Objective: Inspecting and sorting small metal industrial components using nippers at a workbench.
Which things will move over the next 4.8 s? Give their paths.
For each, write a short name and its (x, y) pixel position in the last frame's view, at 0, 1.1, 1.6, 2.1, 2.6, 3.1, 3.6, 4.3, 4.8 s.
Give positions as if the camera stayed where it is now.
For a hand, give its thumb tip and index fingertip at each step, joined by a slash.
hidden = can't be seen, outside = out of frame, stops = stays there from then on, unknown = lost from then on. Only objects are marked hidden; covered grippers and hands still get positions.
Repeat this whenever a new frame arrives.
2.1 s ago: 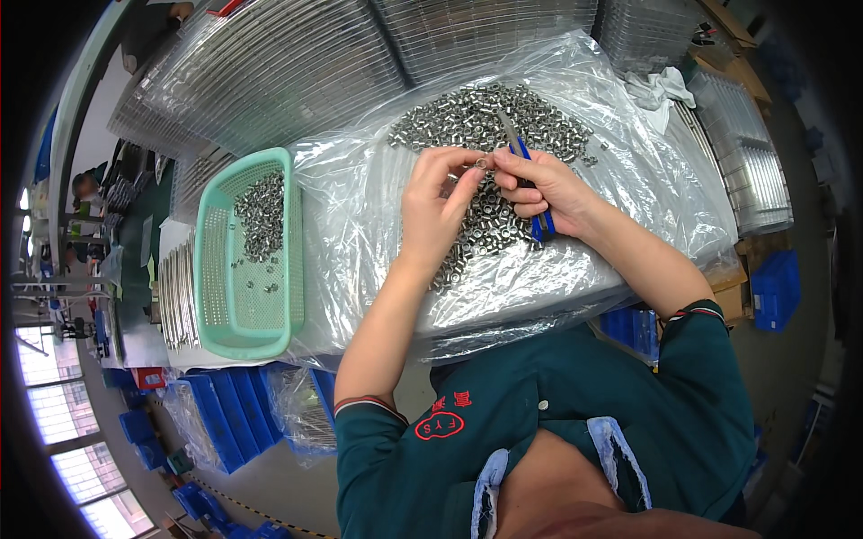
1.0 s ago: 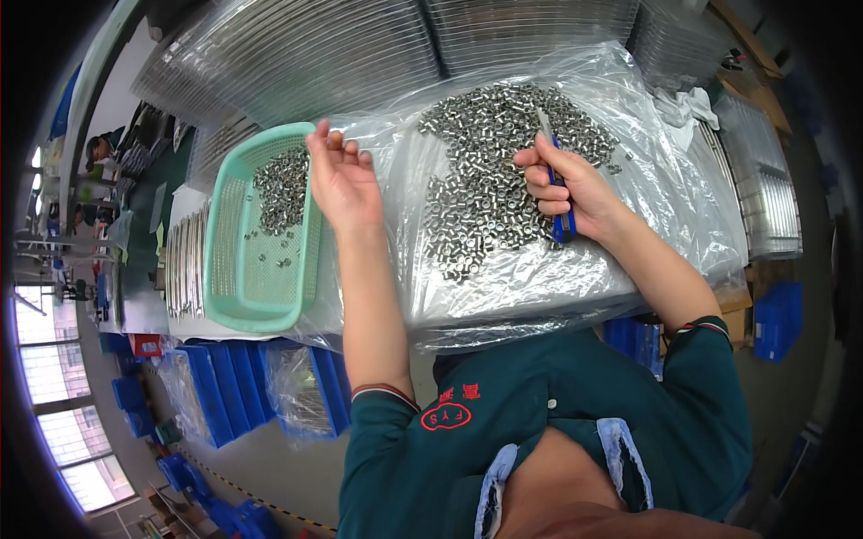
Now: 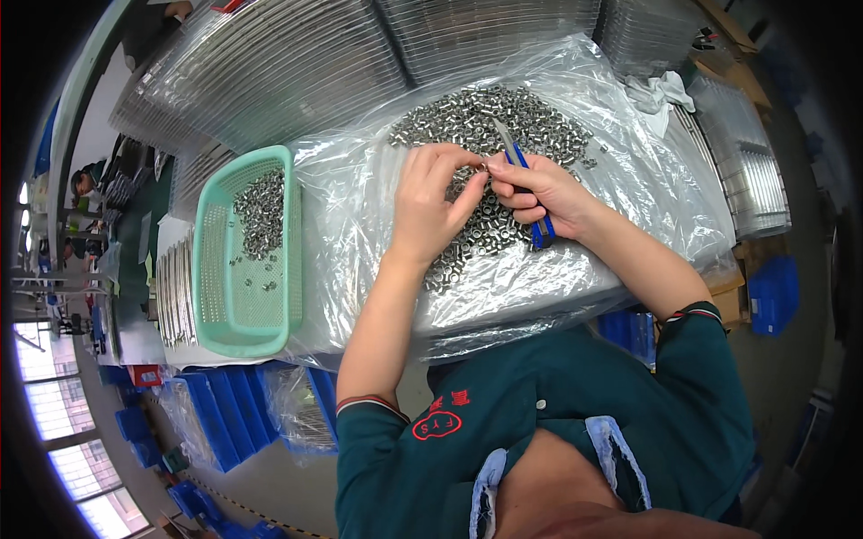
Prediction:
blue utility knife: (526, 185) (527, 185) (527, 184) (527, 184) (527, 184) (527, 184) (527, 184) (531, 176) (520, 165)
small metal bushing: (484, 166) (489, 169) (488, 165) (487, 166) (488, 168) (488, 168) (489, 168) (475, 156) (459, 151)
left hand: (476, 174)/(471, 161) (488, 177)/(483, 161) (483, 174)/(479, 157) (484, 175)/(479, 157) (486, 179)/(482, 162) (487, 180)/(480, 164) (464, 171)/(458, 158) (475, 169)/(465, 154) (458, 160)/(448, 150)

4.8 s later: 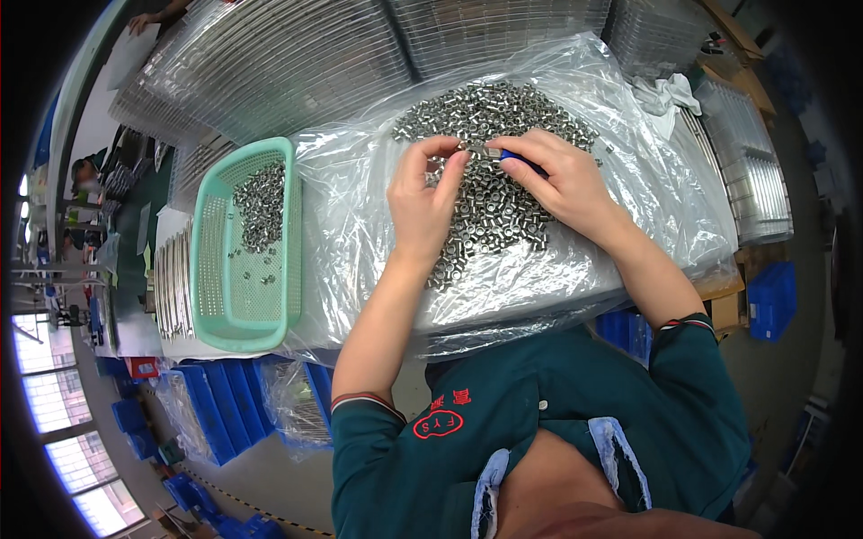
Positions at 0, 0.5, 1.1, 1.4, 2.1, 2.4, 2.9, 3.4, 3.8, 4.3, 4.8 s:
blue utility knife: (526, 163) (527, 164) (545, 171) (532, 171) (528, 178) (532, 177) (534, 172) (535, 173) (534, 174) stops
small metal bushing: hidden hidden hidden hidden hidden hidden hidden hidden hidden (446, 144) (488, 166)
left hand: (463, 156)/(452, 145) (466, 157)/(460, 146) (463, 153)/(463, 137) (475, 164)/(465, 136) (443, 148)/(438, 134) (260, 163)/(272, 146) (410, 176)/(406, 176) (412, 172)/(411, 169) (414, 171)/(412, 168) (440, 154)/(438, 144) (485, 173)/(484, 159)
right hand: (511, 165)/(500, 143) (509, 167)/(502, 144) (526, 134)/(505, 130) (508, 150)/(491, 160) (500, 161)/(484, 168) (503, 163)/(483, 156) (506, 157)/(487, 152) (506, 158)/(484, 150) (508, 157)/(486, 156) (503, 161)/(480, 162) (499, 164)/(494, 173)

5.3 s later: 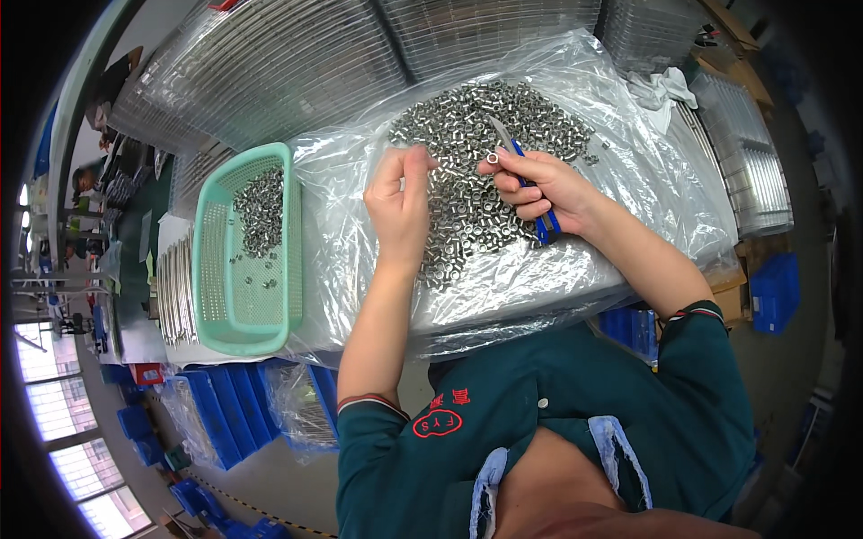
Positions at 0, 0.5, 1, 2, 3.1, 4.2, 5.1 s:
small metal bushing: (492, 158) (488, 162) (488, 162) (461, 151) (489, 163) (484, 162) hidden
left hand: (437, 160)/(432, 148) (482, 172)/(479, 157) (484, 172)/(482, 153) (459, 160)/(453, 147) (483, 172)/(482, 154) (483, 172)/(476, 156) (425, 173)/(423, 164)
right hand: (500, 151)/(479, 172) (497, 157)/(504, 173) (498, 157)/(504, 171) (502, 170)/(493, 153) (499, 157)/(491, 163) (498, 158)/(478, 169) (510, 142)/(490, 159)

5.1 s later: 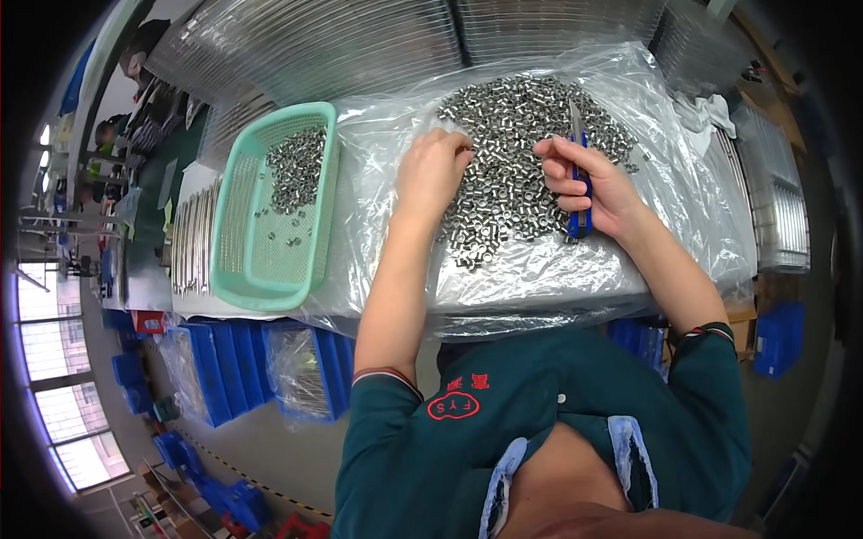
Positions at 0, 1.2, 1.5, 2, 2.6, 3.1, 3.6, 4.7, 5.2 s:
small metal bushing: hidden (534, 155) (542, 151) (537, 155) (536, 154) (530, 140) (519, 139) (536, 152) (536, 149)
left hand: (468, 154)/(467, 145) (528, 164)/(528, 148) (520, 161)/(514, 148) (534, 164)/(532, 146) (530, 161)/(528, 144) (521, 152)/(522, 135) (510, 144)/(514, 130) (530, 162)/(538, 117) (531, 158)/(533, 143)
right hand: (560, 137)/(538, 150) (544, 150)/(545, 166) (550, 142)/(530, 159) (548, 148)/(542, 163) (546, 151)/(547, 161) (556, 139)/(546, 154) (555, 154)/(551, 163) (547, 149)/(544, 161) (548, 147)/(546, 157)

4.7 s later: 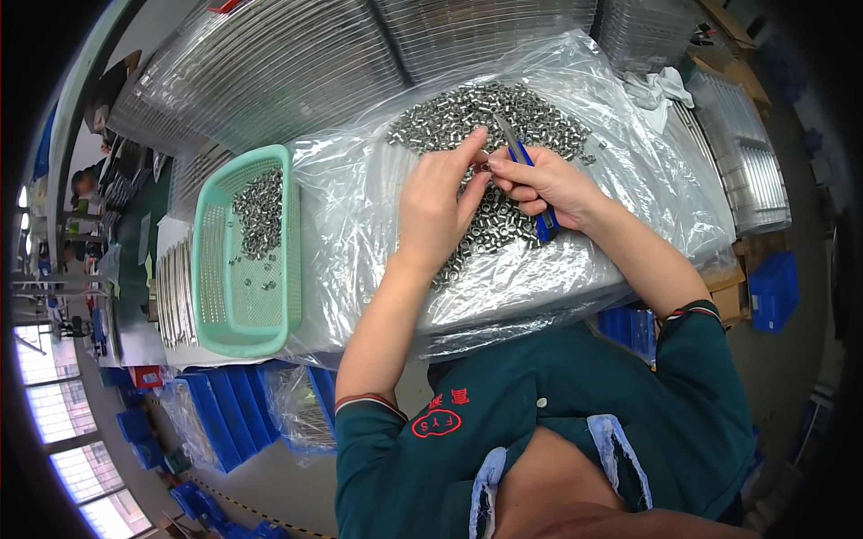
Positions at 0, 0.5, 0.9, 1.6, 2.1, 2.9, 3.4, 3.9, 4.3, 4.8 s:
blue utility knife: (530, 179) (530, 177) (531, 178) (520, 163) (536, 150) (527, 180) (534, 168) (539, 162) (528, 177) (527, 180)
small metal bushing: (485, 163) (485, 160) (487, 162) (462, 150) (457, 148) (487, 166) hidden hidden hidden hidden
small metal bushing: hidden hidden hidden hidden hidden hidden hidden hidden (468, 150) (488, 160)
left hand: (481, 173)/(479, 129) (481, 170)/(481, 154) (480, 169)/(482, 154) (461, 159)/(456, 141) (455, 156)/(453, 143) (484, 174)/(478, 158) (261, 174)/(281, 150) (441, 162)/(433, 155) (465, 157)/(453, 136) (479, 169)/(465, 141)
right hand: (496, 158)/(496, 170) (496, 156)/(497, 166) (494, 160)/(493, 171) (502, 166)/(497, 148) (513, 148)/(508, 130) (495, 158)/(487, 174) (512, 140)/(489, 152) (527, 117)/(518, 146) (499, 149)/(485, 165) (498, 148)/(488, 166)

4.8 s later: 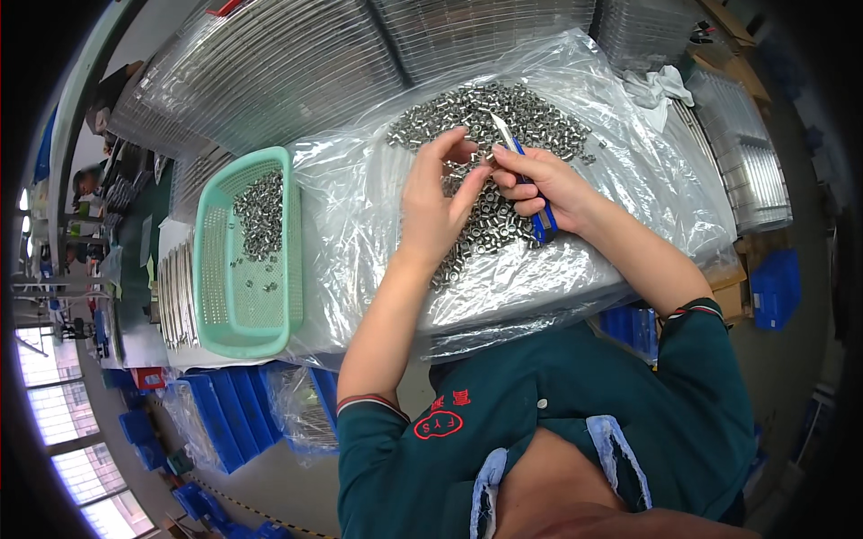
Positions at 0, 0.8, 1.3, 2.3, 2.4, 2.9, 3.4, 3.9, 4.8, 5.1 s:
left hand: (479, 169)/(464, 141) (481, 169)/(476, 156) (483, 171)/(479, 153) (484, 173)/(478, 155) (484, 173)/(479, 155) (345, 141)/(365, 125) (405, 145)/(406, 138) (425, 161)/(418, 161) (467, 162)/(469, 149) (476, 167)/(476, 152)
right hand: (497, 148)/(488, 166) (498, 153)/(502, 168) (495, 156)/(499, 169) (495, 154)/(496, 171) (496, 155)/(496, 170) (503, 146)/(488, 165) (512, 132)/(507, 159) (509, 136)/(499, 162) (493, 159)/(485, 169) (495, 156)/(489, 172)

